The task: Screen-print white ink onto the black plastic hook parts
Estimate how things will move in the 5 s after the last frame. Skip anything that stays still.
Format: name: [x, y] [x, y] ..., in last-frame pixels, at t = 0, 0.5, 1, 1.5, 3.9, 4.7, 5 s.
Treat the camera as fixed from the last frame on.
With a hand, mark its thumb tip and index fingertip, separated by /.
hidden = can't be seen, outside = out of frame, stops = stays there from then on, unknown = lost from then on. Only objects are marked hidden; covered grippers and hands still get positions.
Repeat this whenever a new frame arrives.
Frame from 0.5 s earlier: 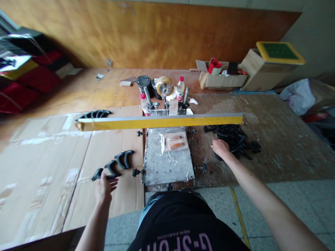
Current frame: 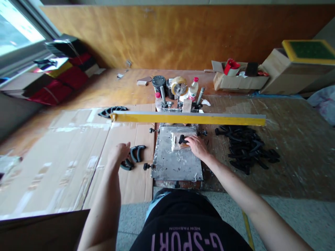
screen-printing frame with green mesh: [186, 118] [180, 150] [178, 152] [179, 153] [183, 148] [182, 154] [182, 155]
small wooden squeegee: [187, 106] [187, 106] [178, 133] [177, 145] [182, 112] [176, 143] [178, 123]
black plastic hook: [183, 140] hidden hidden hidden [114, 174] stops
right hand: [189, 143]/[185, 140] [203, 130]/[201, 129] [183, 136]/[182, 137] [182, 145]/[179, 146] unknown

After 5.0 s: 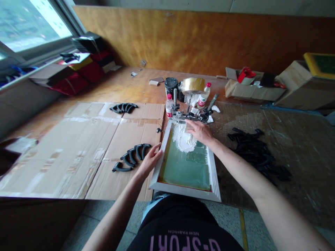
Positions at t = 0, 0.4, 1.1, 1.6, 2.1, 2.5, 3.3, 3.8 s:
screen-printing frame with green mesh: [186, 159] [201, 119] [208, 117] stops
small wooden squeegee: [189, 127] [196, 111] stops
black plastic hook: [139, 151] [139, 151] [120, 157] [116, 150] [118, 147] [118, 149] [111, 149] [107, 147]
black plastic hook: [132, 155] [132, 155] [132, 155] [130, 154] [131, 151] [131, 152] [124, 150] [123, 149]
black plastic hook: [127, 160] [127, 160] [127, 160] [127, 160] [124, 160] [124, 160] [118, 151] [117, 149]
black plastic hook: [120, 168] [120, 168] [120, 168] [122, 166] [121, 166] [121, 166] [115, 155] [114, 151]
black plastic hook: hidden [190, 145] [120, 176] [124, 173] [123, 174] [124, 173] [114, 158] [114, 153]
left hand: [163, 150]/[162, 145] [154, 114]/[164, 117] [119, 174]/[128, 178] [121, 173]/[126, 179] [120, 172]/[126, 176] [120, 172]/[126, 176] [109, 159]/[114, 164] [108, 153]/[110, 159]
right hand: [188, 132]/[186, 124] [206, 137]/[206, 134] [138, 163]/[137, 159] [132, 160]/[137, 156] [132, 156]/[137, 153] [132, 158]/[137, 154] [127, 159]/[130, 152] [126, 159]/[129, 153]

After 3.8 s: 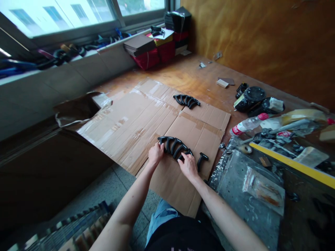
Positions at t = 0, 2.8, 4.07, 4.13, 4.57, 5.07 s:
screen-printing frame with green mesh: [298, 169] [298, 169] [274, 190] [265, 198] [241, 193] [241, 193]
small wooden squeegee: [331, 172] [331, 172] [331, 172] [331, 172] [315, 192] [334, 239]
black plastic hook: [187, 153] hidden [243, 143] stops
black plastic hook: [180, 149] hidden [238, 141] stops
black plastic hook: [174, 145] hidden [235, 140] stops
black plastic hook: [168, 144] hidden [231, 140] stops
black plastic hook: [162, 142] hidden [229, 142] stops
left hand: [164, 144]/[162, 149] [189, 163]/[181, 155] [306, 183]/[288, 179] [288, 189]/[272, 182] [239, 188]/[230, 173] [239, 187]/[229, 172]
right hand: [180, 160]/[182, 153] outside unknown

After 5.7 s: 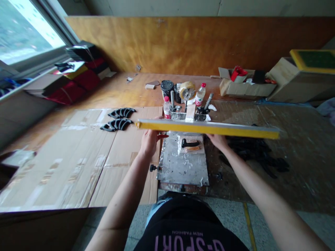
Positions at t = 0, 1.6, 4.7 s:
screen-printing frame with green mesh: [199, 128] [191, 152] [190, 152]
left hand: [152, 120]/[162, 122] [159, 143]/[163, 140] [158, 140]/[165, 140]
right hand: [206, 132]/[206, 128] [216, 134]/[213, 134] [211, 137]/[207, 137]

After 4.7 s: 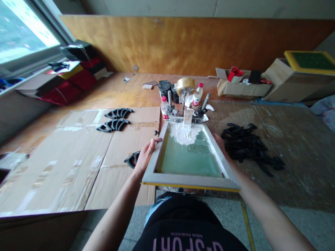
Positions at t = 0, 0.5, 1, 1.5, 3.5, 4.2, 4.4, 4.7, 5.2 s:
screen-printing frame with green mesh: [187, 152] [185, 157] [186, 157] [196, 130] [187, 157] [185, 155] [186, 156] [186, 157] [197, 120]
small wooden squeegee: [187, 118] [184, 142] [184, 143] [188, 117] [188, 117] [185, 140] [185, 147] [188, 120] [190, 108]
left hand: [154, 140]/[162, 140] [163, 154]/[162, 149] [163, 153]/[161, 149] [149, 122]/[158, 122] [158, 150]/[161, 147] [163, 155]/[162, 151] [163, 155]/[162, 151] [154, 147]/[159, 144] [160, 132]/[166, 132]
right hand: [208, 136]/[204, 137] [188, 143]/[186, 144] [186, 145]/[183, 143] [203, 132]/[203, 130] [206, 129]/[206, 123] [189, 144]/[188, 146] [187, 148]/[184, 148] [191, 121]/[190, 111] [191, 146]/[190, 144]

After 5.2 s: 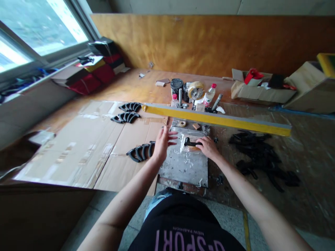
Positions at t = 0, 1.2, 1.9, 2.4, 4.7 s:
black plastic hook: [152, 148] [146, 144] [140, 142] [136, 142] [135, 131]
black plastic hook: [145, 150] [143, 147] [135, 143] [132, 141] [130, 131]
black plastic hook: [139, 152] [135, 152] [129, 144] [127, 141] [125, 131]
black plastic hook: [132, 155] [122, 154] [120, 145] [117, 141] [120, 131]
black plastic hook: [191, 143] [114, 156] [111, 147] [109, 143] [114, 133]
left hand: [168, 127]/[173, 129] [130, 160]/[131, 168] [125, 151]/[126, 158] [140, 152]/[136, 147] [144, 150]/[139, 147]
right hand: [197, 147]/[196, 144] [149, 156]/[151, 152] [139, 151]/[142, 148] [137, 150]/[140, 147] [248, 168]/[248, 163]

